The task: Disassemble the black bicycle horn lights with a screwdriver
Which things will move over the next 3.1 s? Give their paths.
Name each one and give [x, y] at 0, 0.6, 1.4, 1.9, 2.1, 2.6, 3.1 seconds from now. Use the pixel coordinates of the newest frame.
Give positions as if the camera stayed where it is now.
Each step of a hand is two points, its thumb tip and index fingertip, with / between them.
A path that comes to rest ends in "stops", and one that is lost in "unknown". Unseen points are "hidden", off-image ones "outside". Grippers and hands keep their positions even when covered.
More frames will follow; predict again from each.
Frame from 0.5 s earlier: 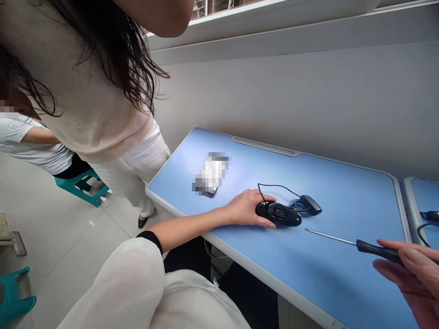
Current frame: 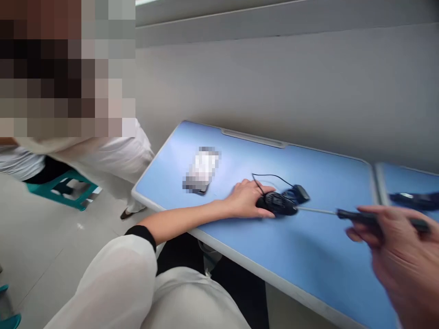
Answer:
black-handled screwdriver: [357, 217] [353, 203] [344, 199] [333, 196] [334, 194] stops
right hand: [365, 203]/[364, 210] [345, 194]/[351, 206] [328, 194]/[338, 195] [316, 187]/[343, 197] [319, 190]/[336, 196] [318, 187]/[330, 189] [315, 188]/[328, 193]

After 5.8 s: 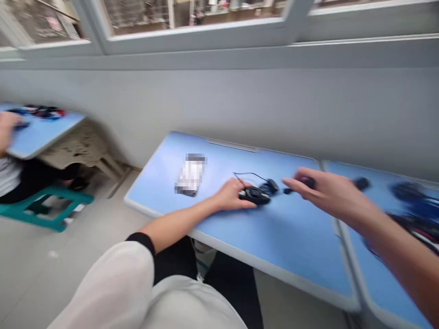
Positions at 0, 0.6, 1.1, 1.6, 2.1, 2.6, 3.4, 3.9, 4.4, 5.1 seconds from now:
black-handled screwdriver: [295, 187] [301, 185] [280, 184] [261, 181] [252, 174] [251, 171] [249, 174] [250, 174] [253, 174] [253, 172]
left hand: [260, 208]/[262, 194] [259, 205]/[261, 191] [255, 208]/[252, 189] [256, 207]/[252, 191] [254, 206]/[257, 188] [254, 206]/[255, 190] stops
right hand: [286, 183]/[303, 194] [293, 187]/[300, 187] [276, 189]/[275, 188] [257, 187]/[258, 185] [243, 175]/[252, 178] [243, 175]/[250, 173] [245, 179]/[244, 174] [242, 175]/[250, 177] [248, 175]/[250, 174] [246, 175]/[251, 175]

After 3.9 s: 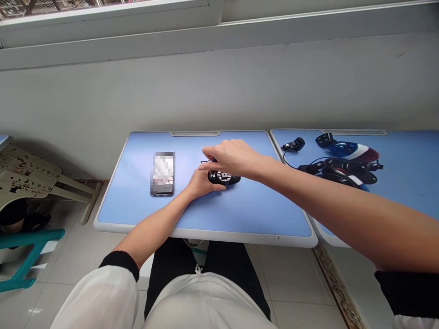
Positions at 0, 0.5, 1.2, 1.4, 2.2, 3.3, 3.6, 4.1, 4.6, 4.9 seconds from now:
black-handled screwdriver: [213, 162] [215, 161] [215, 160] [215, 160] [214, 164] [259, 150] [268, 202] [257, 202] [272, 203] [291, 188]
black horn light body with wired button: [224, 177] [224, 177] [224, 176] [224, 176] [223, 176] [225, 174] [231, 169] [242, 169] [239, 161] [234, 160]
red, white and blue light cover: hidden hidden hidden hidden hidden hidden [237, 177] [256, 179] [254, 176] [281, 162]
left hand: [225, 188]/[221, 175] [225, 187]/[221, 175] [225, 188]/[220, 175] [225, 187]/[221, 172] [226, 186]/[219, 172] [227, 185]/[224, 171] [234, 179]/[232, 168] [247, 178]/[242, 167] [243, 169]/[239, 162] [237, 169]/[232, 156]
right hand: [206, 165]/[213, 165] [211, 164]/[213, 162] [210, 164]/[214, 163] [209, 167]/[212, 163] [215, 169]/[210, 166] [250, 151]/[260, 153] [254, 180]/[258, 178] [247, 182]/[244, 174] [258, 182]/[253, 171] [276, 161]/[280, 158]

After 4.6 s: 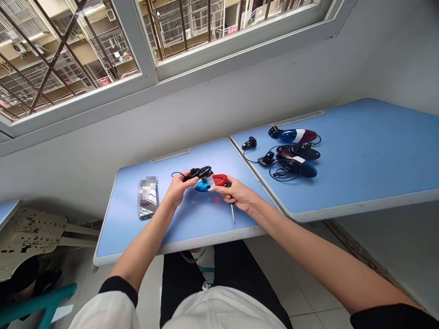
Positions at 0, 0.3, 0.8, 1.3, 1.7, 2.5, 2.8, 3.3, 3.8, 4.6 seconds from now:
black-handled screwdriver: [231, 201] [248, 184] [232, 172] [232, 200] [227, 203] [227, 201] [227, 201] [228, 202] [229, 203] [238, 204]
black horn light body with wired button: [198, 174] [197, 173] [196, 183] [198, 185] [199, 187] [198, 187] [198, 187] [199, 190] [208, 189] [207, 190]
red, white and blue light cover: [211, 183] [233, 165] [219, 154] stops
left hand: [200, 179]/[200, 174] [199, 180]/[197, 170] [200, 192]/[197, 177] [200, 194]/[199, 180] [201, 195]/[200, 181] [201, 195]/[199, 181] [201, 195]/[199, 181] [191, 203]/[187, 193] [209, 185]/[212, 189] [199, 161]/[203, 162]
right hand: [213, 187]/[214, 178] [229, 165]/[233, 162] [218, 159]/[221, 154] [213, 177]/[217, 179] [209, 183]/[213, 186] [207, 183]/[214, 184] [207, 184]/[213, 184] [210, 183]/[215, 185] [210, 184]/[214, 186] [218, 184]/[223, 187]

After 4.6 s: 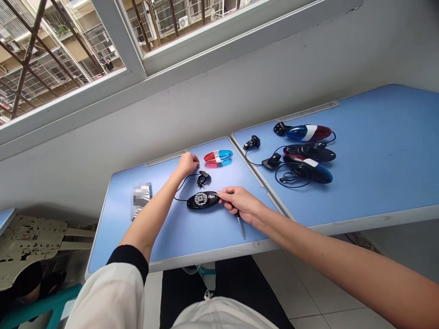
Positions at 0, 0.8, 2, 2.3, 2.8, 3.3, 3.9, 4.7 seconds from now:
black-handled screwdriver: [239, 217] [239, 219] [236, 214] [220, 196] [218, 200] [215, 180] [211, 161] [197, 197]
black horn light body with wired button: [204, 199] [205, 201] [201, 204] [199, 205] [191, 207] [198, 205] [201, 198] [183, 196]
left hand: [196, 164]/[200, 165] [192, 213]/[190, 204] [190, 207]/[188, 210] [191, 209]/[189, 211] [190, 208]/[189, 212] [188, 215]/[188, 210] [205, 208]/[202, 198] [177, 184]/[186, 192]
right hand: [216, 193]/[222, 197] [215, 195]/[221, 200] [208, 199]/[215, 199] [206, 201]/[204, 202] [194, 206]/[197, 213] [207, 165]/[204, 168] [205, 166]/[204, 168] [186, 197]/[183, 197]

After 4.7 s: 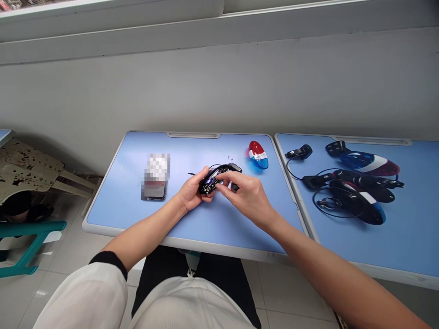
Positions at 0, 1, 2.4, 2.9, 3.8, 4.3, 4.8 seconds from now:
black-handled screwdriver: [234, 187] [228, 196] [220, 197] [218, 193] [221, 192] [226, 187] [221, 189]
black horn light body with wired button: [212, 180] [214, 185] [215, 184] [216, 182] [213, 185] [214, 188] [211, 189]
left hand: [210, 165]/[216, 177] [215, 172]/[220, 180] [212, 176]/[208, 186] stops
right hand: [220, 183]/[215, 182] [215, 189]/[209, 189] [218, 191]/[208, 193] [217, 188]/[207, 190] [213, 188]/[206, 188] [212, 186]/[211, 189] [210, 185]/[205, 187]

